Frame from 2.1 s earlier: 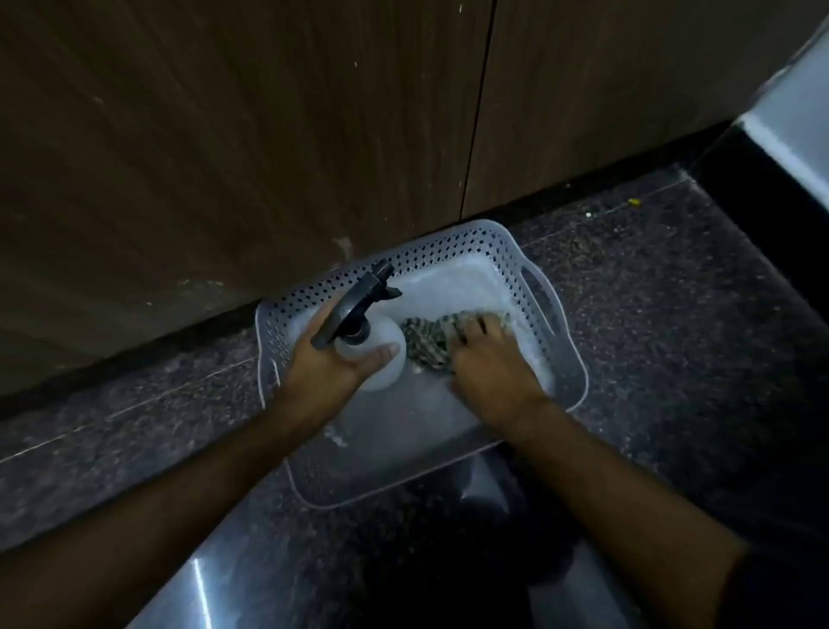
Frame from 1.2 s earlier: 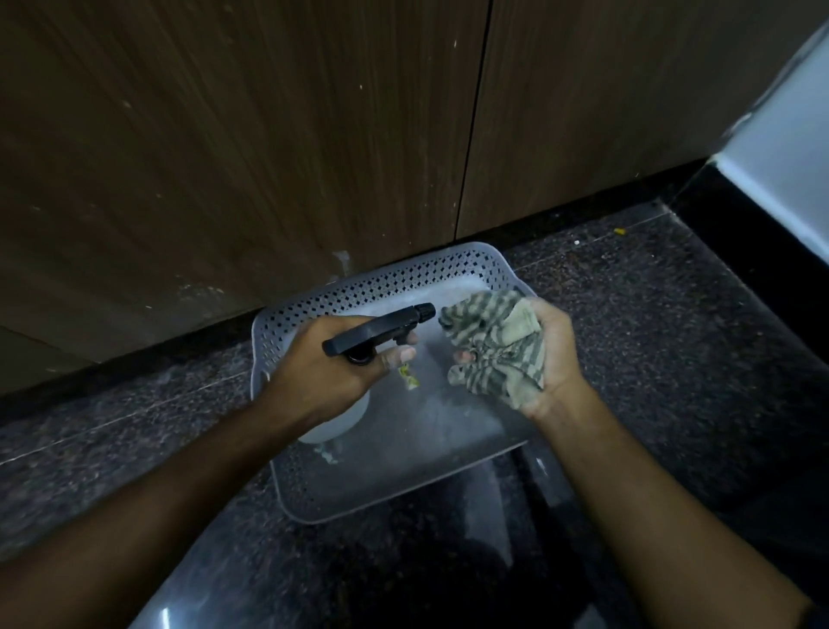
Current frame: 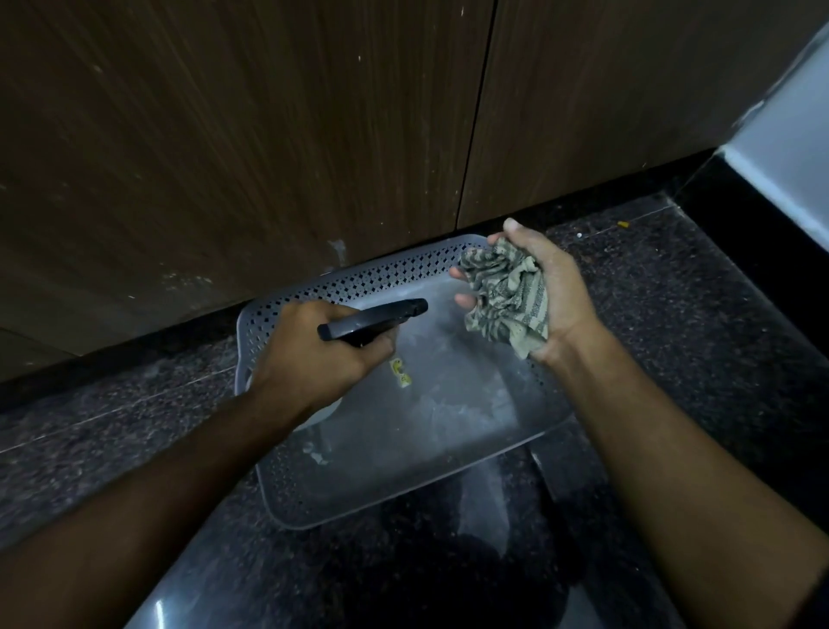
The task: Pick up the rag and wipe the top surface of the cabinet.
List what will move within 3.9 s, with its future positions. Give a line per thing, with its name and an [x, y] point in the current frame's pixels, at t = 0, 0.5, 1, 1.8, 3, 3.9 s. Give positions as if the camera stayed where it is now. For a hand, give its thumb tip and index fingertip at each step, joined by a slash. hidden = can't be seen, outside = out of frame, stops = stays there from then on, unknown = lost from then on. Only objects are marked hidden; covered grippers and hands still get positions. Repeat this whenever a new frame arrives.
white spray bottle with black trigger: [347, 345] [337, 370] [348, 364] [348, 354] hidden hidden
left hand: [396, 325]/[366, 358] [411, 318]/[390, 336] [413, 330]/[377, 353] [401, 336]/[359, 362] unknown

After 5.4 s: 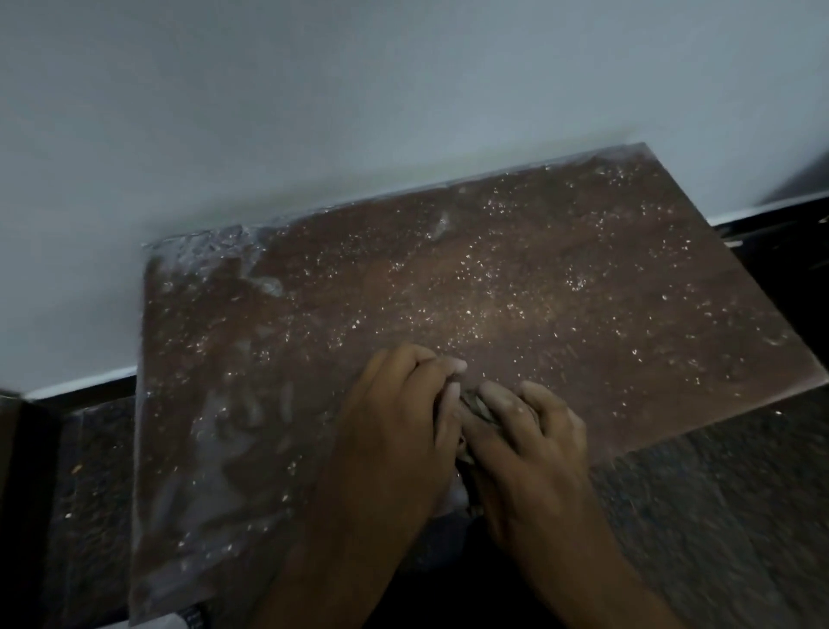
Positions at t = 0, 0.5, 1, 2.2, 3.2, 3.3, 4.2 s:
green striped rag: [471, 423] [507, 370] [440, 407] [520, 419] [572, 404] [589, 384] [752, 320]
left hand: [449, 383]/[459, 367] [454, 454]/[463, 433] [394, 486]/[390, 450] [452, 505]/[456, 470] [533, 445]/[536, 408] [544, 436]/[546, 401] [645, 384]/[649, 354]
right hand: [462, 439]/[451, 398] [506, 383]/[498, 350] [431, 424]/[422, 397] [515, 432]/[510, 394] [577, 422]/[570, 387] [599, 406]/[592, 372] [749, 329]/[741, 311]

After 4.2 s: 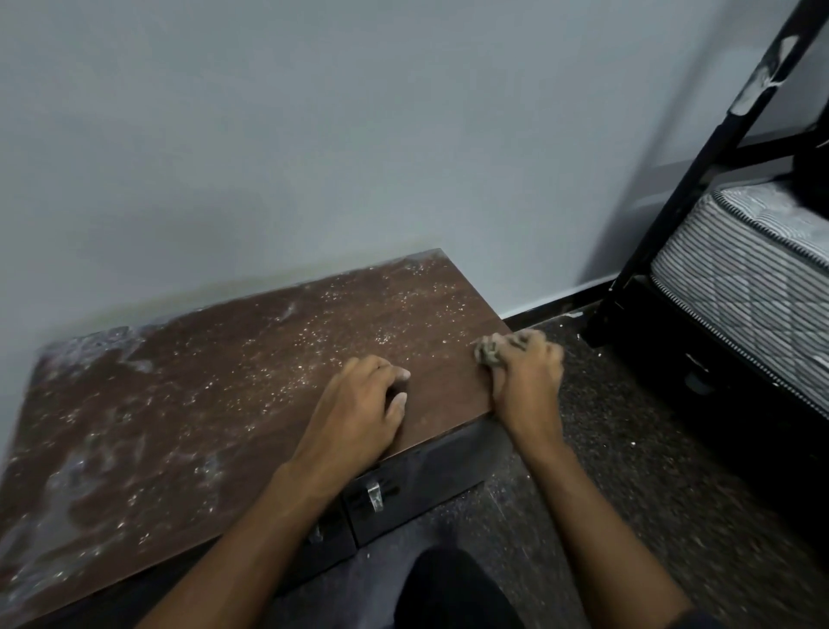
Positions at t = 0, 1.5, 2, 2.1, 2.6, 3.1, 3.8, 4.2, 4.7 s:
green striped rag: [497, 348] [466, 346] [386, 375] [357, 403] [323, 408] [359, 389] [333, 443] [433, 380] [483, 356]
left hand: [406, 392]/[410, 372] [396, 387]/[398, 361] [345, 391]/[351, 365] [332, 391]/[340, 367] [281, 402]/[295, 384] [294, 408]/[305, 392] [312, 416]/[321, 398] [360, 417]/[367, 402] [388, 409]/[396, 393]
right hand: [493, 353]/[493, 343] [464, 354]/[462, 333] [387, 382]/[379, 356] [360, 420]/[345, 391] [337, 418]/[319, 389] [373, 404]/[362, 373] [330, 467]/[319, 434] [434, 396]/[434, 367] [482, 371]/[484, 341]

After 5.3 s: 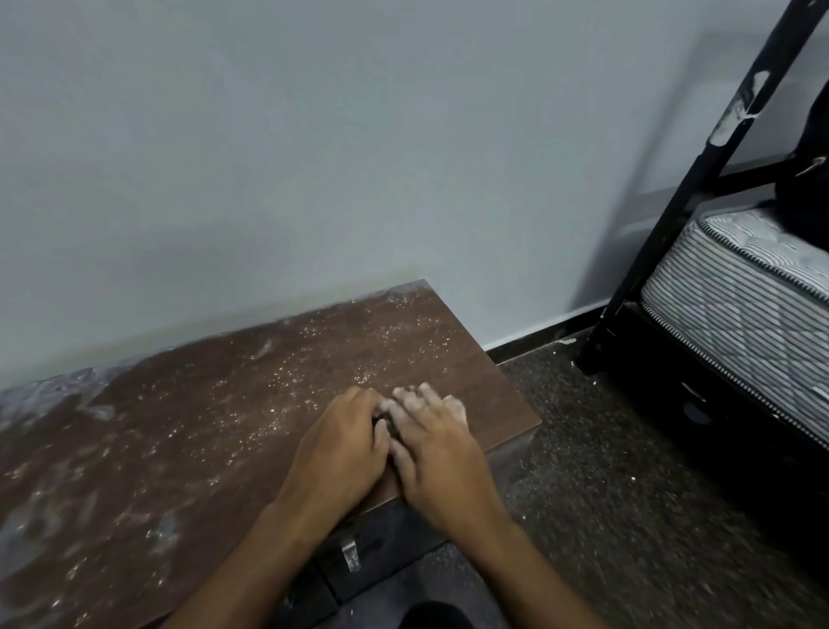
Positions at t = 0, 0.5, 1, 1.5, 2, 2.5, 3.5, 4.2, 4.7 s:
green striped rag: [414, 414] [453, 385] [448, 364] [426, 359] [419, 381] [446, 363] [434, 339] [415, 306] [407, 319]
left hand: [385, 421]/[391, 409] [416, 392]/[422, 377] [418, 388]/[423, 370] [397, 377]/[402, 364] [394, 371]/[396, 354] [415, 376]/[414, 357] [418, 358]/[417, 353] [400, 363]/[412, 348] [398, 369]/[416, 347]
right hand: [400, 435]/[396, 401] [438, 389]/[445, 355] [442, 360]/[443, 332] [418, 357]/[417, 327] [417, 380]/[407, 348] [445, 356]/[440, 330] [434, 329]/[431, 303] [417, 291]/[418, 272] [405, 311]/[399, 288]

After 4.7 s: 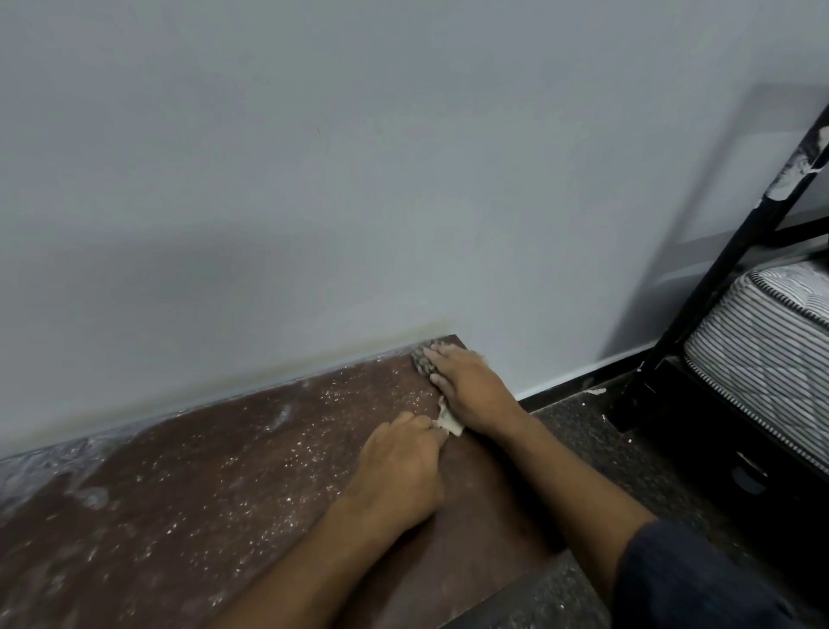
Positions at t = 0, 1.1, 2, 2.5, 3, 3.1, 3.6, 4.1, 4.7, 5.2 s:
green striped rag: [438, 381] [472, 496] [450, 491] [423, 478] [422, 434] [430, 405] [426, 371] [413, 402] [415, 367] [446, 359]
left hand: [436, 453]/[455, 423] [451, 487]/[454, 459] [423, 501]/[418, 503] [390, 459]/[404, 440] [384, 436]/[388, 412] [382, 429]/[387, 404] [368, 425]/[372, 403] [362, 419]/[366, 400] [357, 411]/[361, 389] [376, 406]/[377, 384]
right hand: [437, 373]/[429, 346] [469, 489]/[464, 444] [446, 483]/[438, 436] [415, 466]/[404, 423] [416, 424]/[406, 390] [425, 394]/[417, 364] [426, 361]/[421, 338] [407, 394]/[399, 362] [416, 357]/[413, 340] [446, 353]/[445, 332]

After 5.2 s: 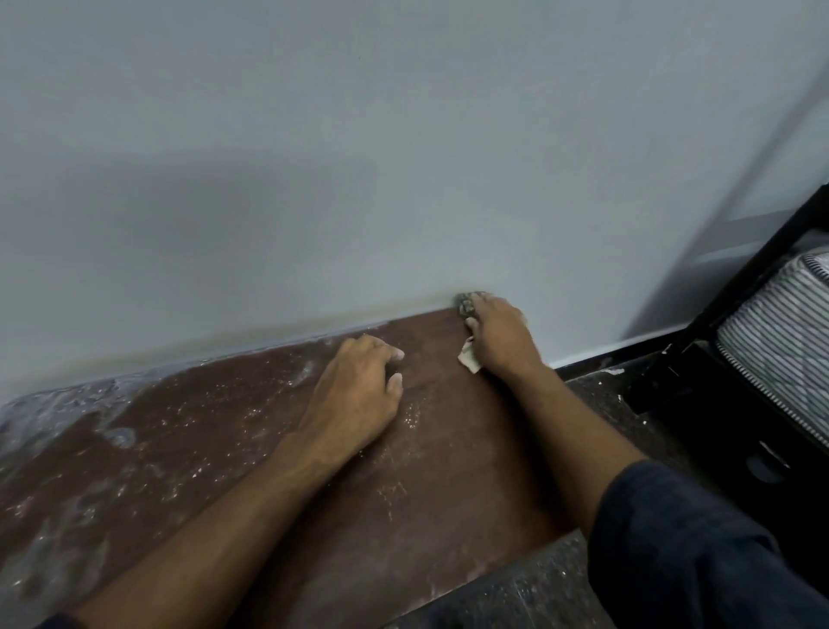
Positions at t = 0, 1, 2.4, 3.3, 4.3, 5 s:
green striped rag: [470, 327] [486, 441] [390, 464] [372, 353] [397, 365] [444, 331]
left hand: [401, 369]/[403, 347] [447, 432]/[449, 414] [354, 444]/[354, 433] [336, 387]/[334, 369] [358, 362]/[357, 344] [351, 357]/[356, 338]
right hand: [471, 320]/[471, 299] [483, 443]/[472, 399] [388, 457]/[374, 416] [370, 341]/[366, 312] [399, 361]/[388, 333] [443, 326]/[439, 301]

